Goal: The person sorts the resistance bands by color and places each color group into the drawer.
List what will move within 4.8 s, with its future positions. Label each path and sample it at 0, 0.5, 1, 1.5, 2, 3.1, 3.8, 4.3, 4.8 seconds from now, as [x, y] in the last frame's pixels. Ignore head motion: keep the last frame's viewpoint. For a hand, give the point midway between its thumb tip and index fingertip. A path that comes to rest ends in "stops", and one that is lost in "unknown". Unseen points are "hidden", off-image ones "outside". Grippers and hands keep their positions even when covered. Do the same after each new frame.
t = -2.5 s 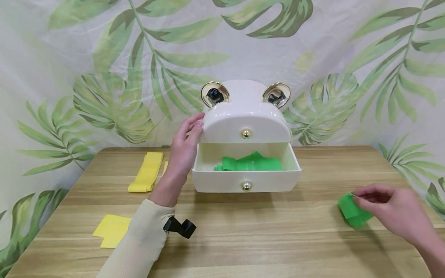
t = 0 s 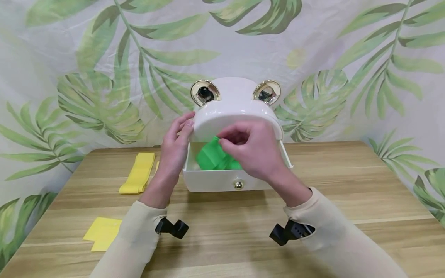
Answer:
green resistance band: [214, 154] [230, 162] [238, 162] [238, 162] [238, 162] [238, 162] hidden hidden hidden
white rectangular drawer with gold knob: [235, 177] [235, 177] [235, 177] [235, 177] [237, 175] [236, 157] [234, 152] stops
right hand: [211, 141] [232, 154] [249, 149] [253, 161] [234, 187] [228, 167] [228, 157] [230, 156] [261, 119]

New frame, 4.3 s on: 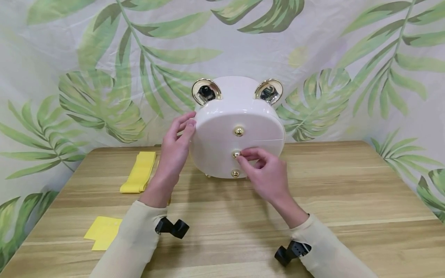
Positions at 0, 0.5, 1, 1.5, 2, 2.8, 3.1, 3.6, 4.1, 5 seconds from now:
left hand: [188, 117] [187, 117] [186, 117] [186, 117] [183, 133] [226, 178] [228, 175] [228, 172] stops
right hand: [231, 156] [263, 118] [258, 113] stops

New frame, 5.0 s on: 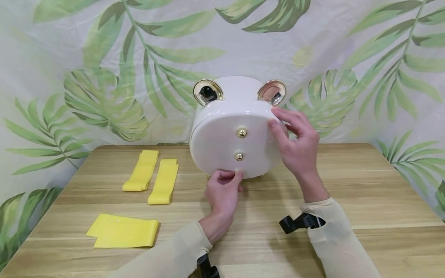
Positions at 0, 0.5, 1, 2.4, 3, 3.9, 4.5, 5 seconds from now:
white curved drawer with gold knob: [238, 170] [237, 170] [237, 171] [238, 182] [238, 186] stops
left hand: [231, 172] [231, 171] [231, 173] [232, 191] [230, 197] [177, 194] [145, 217] [148, 229]

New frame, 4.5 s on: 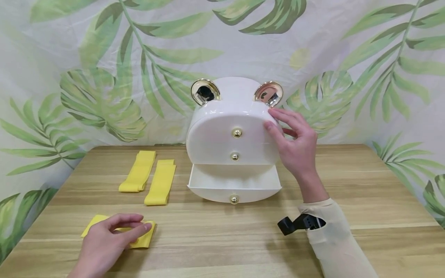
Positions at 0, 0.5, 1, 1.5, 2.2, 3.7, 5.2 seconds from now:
yellow resistance band: [121, 231] [120, 230] [120, 231] [138, 227] [168, 183] [259, 158] [238, 177]
left hand: [142, 218] [145, 229] [143, 230] [136, 215] [148, 172] [248, 138] [231, 168]

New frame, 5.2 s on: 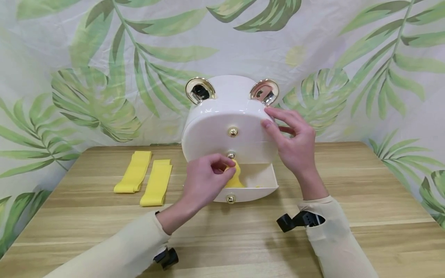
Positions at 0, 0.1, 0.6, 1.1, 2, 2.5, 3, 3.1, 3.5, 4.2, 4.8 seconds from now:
yellow resistance band: [234, 177] [230, 178] [221, 179] [217, 181] stops
yellow resistance band: [156, 183] [156, 183] [156, 183] [156, 183] [156, 183] [156, 183] [157, 184] [157, 183] [159, 180] [157, 172] [163, 160]
left hand: [227, 168] [222, 170] [204, 172] [191, 164] [150, 183] [147, 202] [149, 205] [149, 204] [150, 197] [144, 162] [144, 146]

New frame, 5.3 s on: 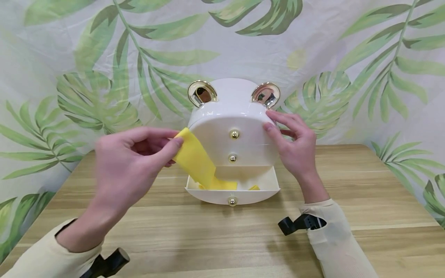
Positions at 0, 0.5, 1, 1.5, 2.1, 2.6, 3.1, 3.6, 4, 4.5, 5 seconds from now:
yellow resistance band: [195, 159] [236, 157] [256, 156] [242, 173] [226, 179] [213, 176] [210, 179] stops
left hand: [174, 138] [220, 139] [244, 142] [231, 163] [213, 175] [203, 175] [189, 169] [160, 167] [130, 176] [126, 190] [127, 192]

